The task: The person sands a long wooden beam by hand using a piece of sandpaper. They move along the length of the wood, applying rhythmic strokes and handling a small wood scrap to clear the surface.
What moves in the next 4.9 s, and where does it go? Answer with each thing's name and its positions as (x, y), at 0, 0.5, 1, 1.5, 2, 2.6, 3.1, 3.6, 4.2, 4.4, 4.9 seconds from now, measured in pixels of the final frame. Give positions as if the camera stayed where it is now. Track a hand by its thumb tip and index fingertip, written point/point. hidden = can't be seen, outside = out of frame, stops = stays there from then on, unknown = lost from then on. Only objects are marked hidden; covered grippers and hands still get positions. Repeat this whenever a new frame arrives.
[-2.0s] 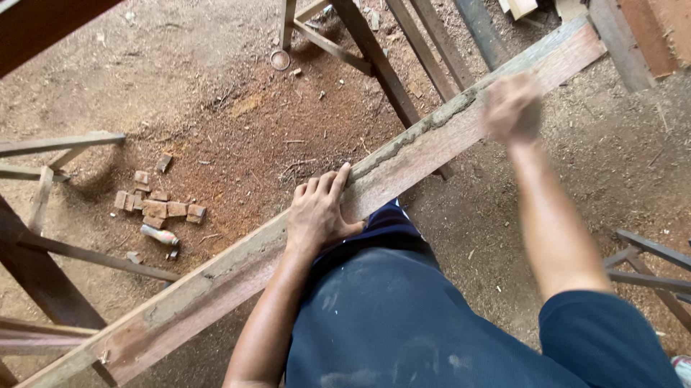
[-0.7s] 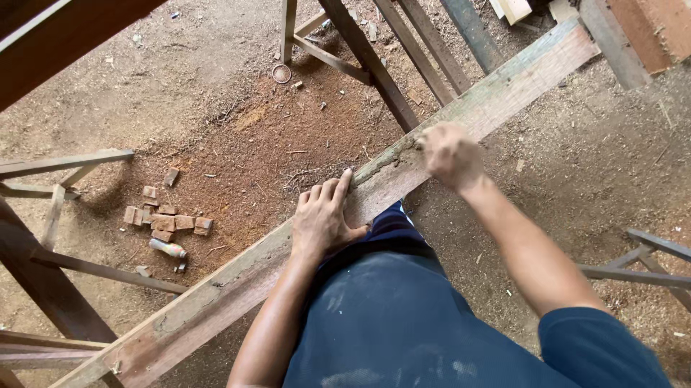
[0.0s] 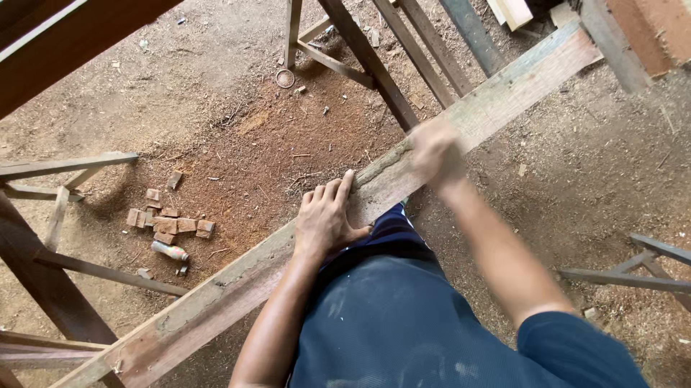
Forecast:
small folded piece of sandpaper: (423, 140) (411, 150) (406, 150) (422, 137) (392, 164) (459, 101) (559, 59) (604, 24) (496, 103) (579, 63) (555, 93)
left hand: (370, 231)/(346, 164) (368, 231)/(343, 164) (371, 226)/(343, 161) (370, 227)/(341, 163) (373, 225)/(343, 163) (373, 229)/(346, 167) (374, 231)/(341, 168) (420, 189)/(414, 148) (455, 173)/(426, 118) (453, 172)/(427, 115) (446, 180)/(421, 120)
right hand: (421, 131)/(420, 152) (402, 146)/(418, 156) (407, 138)/(413, 152) (393, 147)/(392, 154) (397, 149)/(397, 159) (417, 118)/(412, 128) (508, 74)/(494, 78) (561, 34)/(549, 47) (513, 87)/(495, 88) (557, 85)/(545, 75) (539, 105)/(541, 83)

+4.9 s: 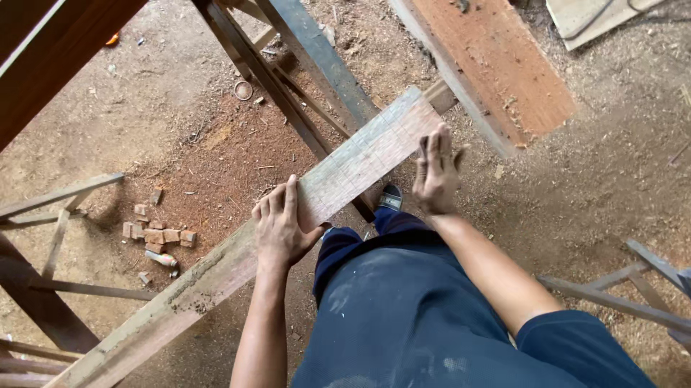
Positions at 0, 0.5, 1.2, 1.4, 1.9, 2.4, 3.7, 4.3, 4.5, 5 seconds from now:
small folded piece of sandpaper: (434, 145) (327, 176) (317, 161) (304, 208) (271, 223) (218, 234) (205, 239) (252, 198) (193, 238) (214, 216)
left hand: (325, 233)/(289, 176) (329, 208)/(313, 172) (318, 170)/(316, 157) (296, 214)/(301, 207) (250, 229)/(251, 226) (213, 235)/(215, 239) (210, 234)/(211, 233) (250, 207)/(250, 201) (206, 234)/(201, 231) (220, 214)/(227, 214)
right hand: (417, 158)/(419, 134) (332, 194)/(324, 153) (325, 149)/(309, 111) (293, 184)/(273, 155) (293, 225)/(262, 178) (309, 225)/(259, 179) (300, 232)/(255, 173) (296, 228)/(250, 172) (298, 231)/(251, 173) (295, 231)/(248, 168)

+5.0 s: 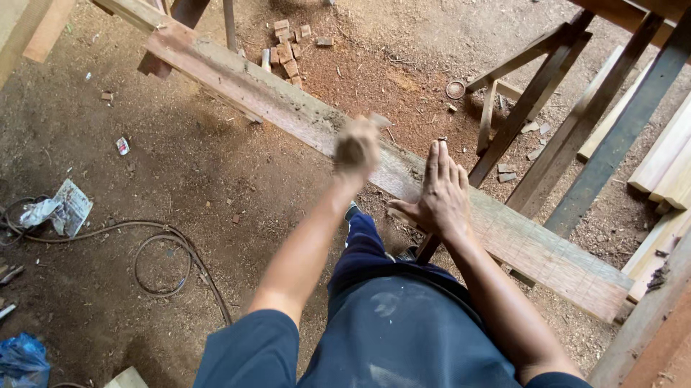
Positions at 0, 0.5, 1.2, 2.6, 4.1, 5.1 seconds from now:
long wooden beam: (383, 167) (383, 167) (383, 167) (380, 143) (378, 136) (392, 150)
small folded piece of sandpaper: (375, 123) (307, 88) (371, 148) (343, 98) (337, 84) (348, 89)
left hand: (380, 129)/(379, 134) (310, 92)/(307, 92) (361, 142)/(366, 140) (356, 103)/(356, 106) (329, 83)/(332, 76) (332, 98)/(341, 99)
right hand: (390, 207)/(443, 145) (379, 220)/(380, 170) (369, 179)/(407, 117) (368, 178)/(407, 114) (372, 120)/(407, 78) (413, 129)/(426, 116)

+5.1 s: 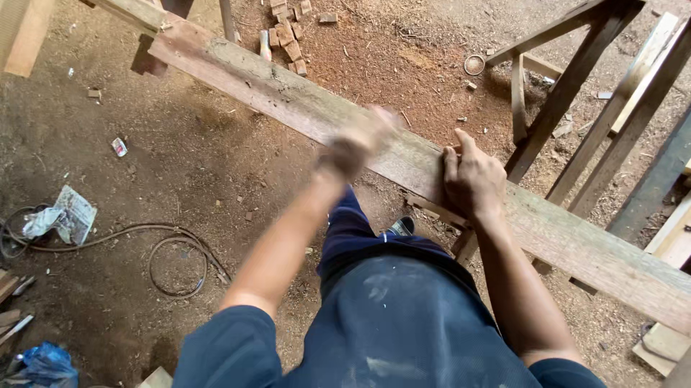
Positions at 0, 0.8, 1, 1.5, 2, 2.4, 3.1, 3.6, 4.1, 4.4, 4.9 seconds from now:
long wooden beam: (423, 170) (428, 181) (422, 171) (403, 164) (397, 166) (382, 164) (375, 148) (368, 137) (366, 132) (368, 133) (360, 136)
small folded piece of sandpaper: (380, 119) (421, 174) (239, 84) (251, 56) (297, 85) (266, 91) (193, 67) (214, 55) (208, 59) (227, 35) (259, 80)
left hand: (364, 130)/(372, 129) (391, 157)/(398, 155) (301, 100)/(307, 98) (278, 89)/(285, 87) (293, 91)/(300, 87) (274, 97)/(287, 101) (198, 74)/(201, 66) (204, 72)/(213, 62) (205, 63)/(211, 59) (221, 33)/(233, 37) (247, 79)/(255, 81)
right hand: (448, 149)/(459, 132) (451, 150)/(458, 132) (450, 150)/(456, 136) (455, 154)/(463, 142) (427, 138)/(451, 126) (311, 154)/(320, 97) (322, 155)/(325, 94) (326, 158)/(321, 94) (325, 156)/(314, 94) stops

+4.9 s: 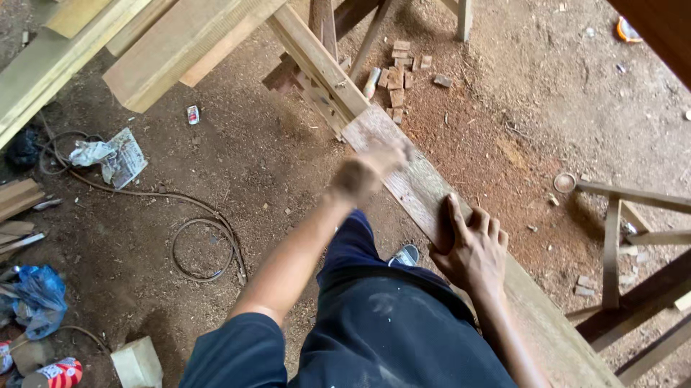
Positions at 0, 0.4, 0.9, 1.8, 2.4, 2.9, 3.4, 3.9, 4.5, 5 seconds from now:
long wooden beam: (502, 280) (496, 278) (489, 279) (447, 267) (490, 274) (488, 275) (489, 276) (488, 279) (484, 286) (474, 299)
small folded piece of sandpaper: (402, 153) (328, 160) (325, 140) (339, 167) (337, 142) (383, 160) (418, 188) (413, 173) (496, 338) outside
left hand: (393, 149)/(396, 150) (332, 160)/(340, 154) (328, 155)/(334, 137) (320, 144)/(329, 137) (393, 110)/(392, 113) (390, 110)/(380, 116) (385, 105)/(377, 115) (379, 98)/(376, 109) (379, 107)/(374, 109) (362, 189)/(405, 147)
right hand: (432, 251)/(454, 195) (429, 252)/(457, 198) (431, 255)/(468, 202) (330, 157)/(358, 137) (324, 155)/(350, 141) (342, 170)/(404, 164) (356, 182)/(420, 174) (395, 180)/(436, 166) (427, 231)/(464, 239) (474, 295)/(519, 318)

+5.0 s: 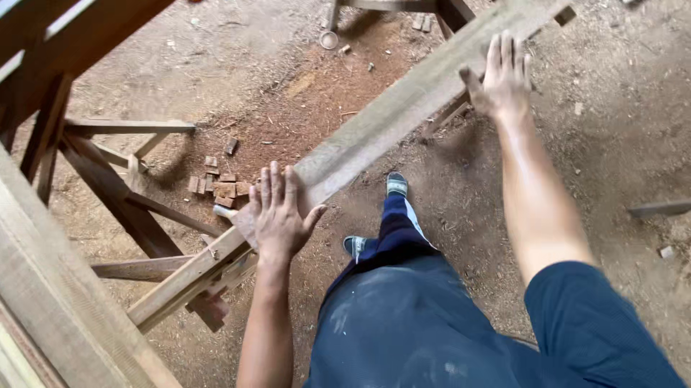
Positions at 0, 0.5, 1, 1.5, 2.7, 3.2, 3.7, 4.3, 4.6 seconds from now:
small folded piece of sandpaper: (503, 59) outside outside outside (465, 88) (472, 99) (427, 119) (471, 40) (469, 46)
left hand: (325, 207)/(285, 168) (332, 201)/(331, 166) (453, 127)/(415, 88) (485, 117)/(453, 66) (447, 68)/(436, 60) (465, 131)/(428, 82) (355, 174)/(327, 151) (337, 174)/(329, 151) (345, 181)/(314, 151)
right hand: (419, 104)/(440, 64) (485, 52)/(504, 41) outside outside (480, 116)/(469, 65) (486, 133)/(471, 78) (438, 158)/(419, 114) (479, 50)/(469, 32) (477, 70)/(466, 45)

